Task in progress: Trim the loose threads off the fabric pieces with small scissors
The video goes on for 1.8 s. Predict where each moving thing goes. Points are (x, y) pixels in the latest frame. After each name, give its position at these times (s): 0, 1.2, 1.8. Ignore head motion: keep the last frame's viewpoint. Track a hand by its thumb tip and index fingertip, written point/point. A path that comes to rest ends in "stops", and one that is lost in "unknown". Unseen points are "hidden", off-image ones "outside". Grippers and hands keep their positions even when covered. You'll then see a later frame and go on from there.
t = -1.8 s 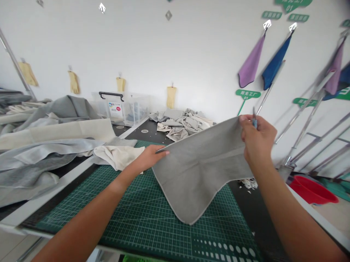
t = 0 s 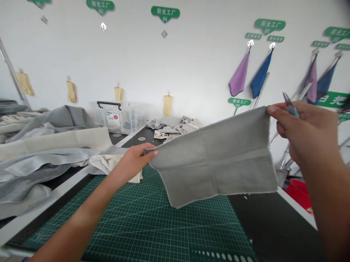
large gray hemmed cloth: (213, 160) (186, 154) (191, 184)
small blue thread scissors: (290, 106) (275, 120) (238, 144)
left hand: (159, 152)/(159, 154) (129, 111)/(128, 113) (176, 150)/(176, 155)
right hand: (268, 110)/(271, 108) (259, 123)/(259, 127) (226, 148)/(225, 153)

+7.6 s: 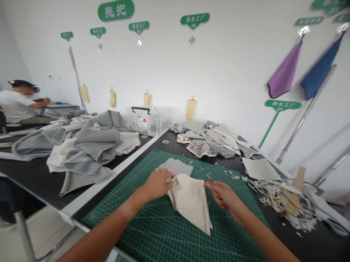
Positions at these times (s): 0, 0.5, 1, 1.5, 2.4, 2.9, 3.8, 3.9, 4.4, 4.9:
cream cloth: (190, 199) (197, 208) (197, 202) (197, 203) (196, 198) (198, 200) (196, 196) (194, 193) (194, 194) (197, 197)
folded light gray cloth: (176, 167) (195, 176) (189, 179) (183, 175) (154, 172) (149, 172) stops
small blue thread scissors: (212, 180) (215, 194) (216, 194) (218, 194) (224, 194) (225, 191) (212, 203) (211, 207) (208, 214) (213, 204)
left hand: (172, 183)/(173, 178) (181, 174)/(181, 174) (181, 166)/(182, 176) (172, 172)/(168, 174) (151, 160)/(150, 159) (176, 176)/(180, 175) (181, 171)/(184, 171) (180, 169)/(183, 169) (179, 172)/(183, 171) (182, 177)/(185, 177)
right hand: (208, 183)/(205, 187) (212, 193)/(211, 192) (216, 194)/(217, 192) (217, 194)/(217, 193) (223, 194)/(223, 192) (223, 191)/(222, 190) (208, 204)/(207, 203) (205, 212)/(204, 206) (206, 220)/(202, 215) (207, 203)/(206, 205)

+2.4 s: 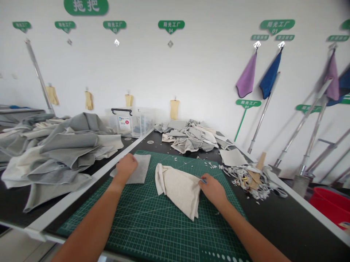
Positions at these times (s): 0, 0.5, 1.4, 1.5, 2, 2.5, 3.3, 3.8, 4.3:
cream cloth: (179, 188) (180, 190) (177, 185) (176, 183) (176, 184) (178, 186) (185, 178) (205, 182) (187, 165)
folded light gray cloth: (137, 170) (129, 168) stops
small blue thread scissors: (203, 180) (203, 178) (192, 189) (190, 192) (188, 199) (191, 189) (212, 165) (230, 134) (246, 116)
left hand: (134, 160)/(133, 159) (159, 171)/(163, 169) (163, 165)/(166, 165) (162, 164)/(165, 163) (162, 167)/(165, 166) (165, 171)/(167, 171) (164, 163)/(167, 166) (170, 165)/(170, 165) (156, 144)/(166, 147)
right hand: (202, 181)/(202, 180) (202, 178)/(201, 177) (188, 190)/(187, 190) (185, 197)/(184, 193) (186, 204)/(183, 200) (186, 189)/(185, 192) (205, 163)/(204, 167) (222, 134)/(223, 140) (231, 119)/(236, 126)

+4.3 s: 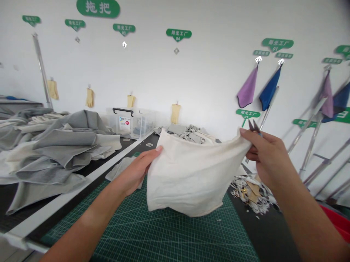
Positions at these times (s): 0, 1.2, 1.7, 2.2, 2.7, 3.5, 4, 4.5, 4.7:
cream cloth: (191, 175) (173, 220) (171, 218) (180, 223) (181, 235) stops
small blue thread scissors: (255, 129) (208, 177) (211, 178) (213, 177) (215, 180) (213, 182) stops
left hand: (160, 150)/(170, 153) (163, 177)/(166, 174) (155, 170)/(156, 168) (203, 176)/(202, 173) (206, 180)/(206, 180) (203, 176)/(203, 178) (205, 178)/(206, 179) stops
right hand: (240, 131)/(243, 138) (204, 176)/(204, 181) (207, 178)/(210, 183) (207, 179)/(209, 183) (210, 180)/(209, 183) (209, 181)/(208, 184) (208, 181)/(208, 186) (209, 181)/(208, 184) (208, 180)/(206, 182)

